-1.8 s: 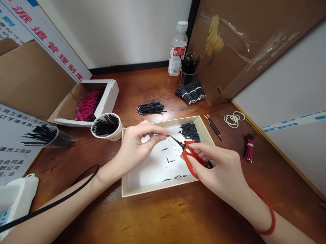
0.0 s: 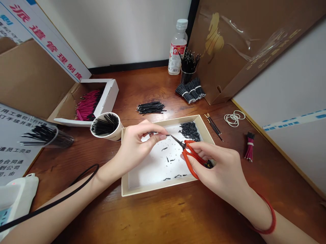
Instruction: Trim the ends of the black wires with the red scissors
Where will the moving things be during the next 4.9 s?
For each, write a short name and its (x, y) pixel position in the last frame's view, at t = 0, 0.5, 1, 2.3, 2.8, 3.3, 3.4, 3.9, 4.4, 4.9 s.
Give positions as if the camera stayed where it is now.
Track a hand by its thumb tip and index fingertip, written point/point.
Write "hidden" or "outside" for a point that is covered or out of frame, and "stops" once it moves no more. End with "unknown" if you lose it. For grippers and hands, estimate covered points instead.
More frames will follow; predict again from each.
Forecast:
right hand: (188, 152)/(186, 154) (188, 153)/(186, 154) (188, 152)/(186, 153) (189, 152)/(186, 153) (189, 152)/(186, 153) (188, 152)/(187, 153) (189, 152)/(186, 153) (191, 150)/(189, 153) (185, 146)/(199, 152) (186, 148)/(187, 146)

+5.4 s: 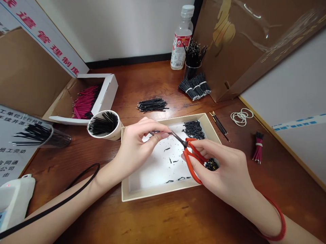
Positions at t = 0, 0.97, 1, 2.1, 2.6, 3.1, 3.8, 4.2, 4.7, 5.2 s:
red-handled scissors: (190, 149) (190, 149) (190, 149) (190, 149) (190, 149) (200, 146) (203, 137) (208, 138) (192, 150) (192, 150)
short black wire: (160, 132) (160, 132) (160, 132) (161, 133) (161, 133) (164, 134) (167, 140) (166, 138) (162, 135) (162, 135)
left hand: (168, 132)/(173, 134) (168, 132)/(174, 135) (168, 132)/(174, 136) (168, 132)/(174, 137) (169, 132)/(174, 137) (172, 135)/(173, 139) (174, 143)/(174, 146) (173, 140)/(174, 144) (169, 135)/(172, 137) (170, 137)/(173, 139)
right hand: (190, 151)/(190, 155) (190, 151)/(191, 151) (190, 151)/(191, 151) (190, 151)/(191, 152) (191, 152)/(190, 154) (190, 147)/(193, 148) (204, 132)/(195, 144) (202, 139)/(195, 144) (192, 152)/(192, 152) (192, 152)/(191, 151)

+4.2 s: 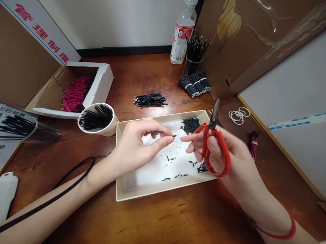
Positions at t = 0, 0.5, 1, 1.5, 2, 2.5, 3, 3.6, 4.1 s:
red-handled scissors: (211, 135) (192, 148) (191, 148) (196, 146) (192, 148) stops
left hand: (172, 137)/(173, 141) (169, 132)/(172, 134) (169, 133)/(173, 136) (170, 132)/(172, 135) (170, 132)/(172, 136) (169, 132)/(172, 137) (169, 133)/(173, 137) (169, 132)/(172, 133) (168, 132)/(172, 134)
right hand: (204, 136)/(196, 141) (192, 150)/(192, 149) (192, 150)/(191, 149) (194, 148)/(195, 149) (193, 151)/(193, 150) (193, 150)/(191, 149) (194, 151)/(193, 152) (193, 149)/(193, 150) (192, 148)/(191, 148)

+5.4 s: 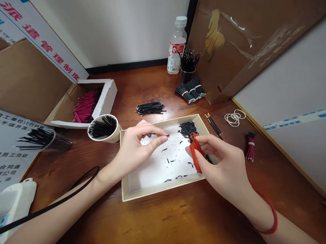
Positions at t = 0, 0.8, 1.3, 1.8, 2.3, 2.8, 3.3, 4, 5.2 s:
red-handled scissors: (194, 145) (194, 139) (194, 139) (189, 132) (162, 94) (178, 118) (193, 136) (183, 147) (184, 148)
short black wire: (159, 135) (166, 143) (167, 143) (173, 139) hidden hidden hidden hidden hidden
short black wire: hidden (154, 137) (154, 137) (157, 133) (159, 128) (157, 126) (153, 128) (154, 132) (155, 133)
left hand: (168, 137)/(169, 140) (170, 143)/(168, 148) (169, 144)/(167, 148) (171, 142)/(166, 142) (161, 129)/(168, 138) (161, 127)/(170, 134) (161, 131)/(163, 126) (164, 133)/(164, 131) (165, 135)/(165, 133)
right hand: (190, 146)/(190, 148) (191, 139)/(181, 144) (191, 138)/(182, 144) (175, 139)/(186, 130) (159, 101)/(164, 97) (160, 131)/(173, 119) (179, 138)/(179, 137) (183, 150)/(181, 152) (183, 150)/(182, 153)

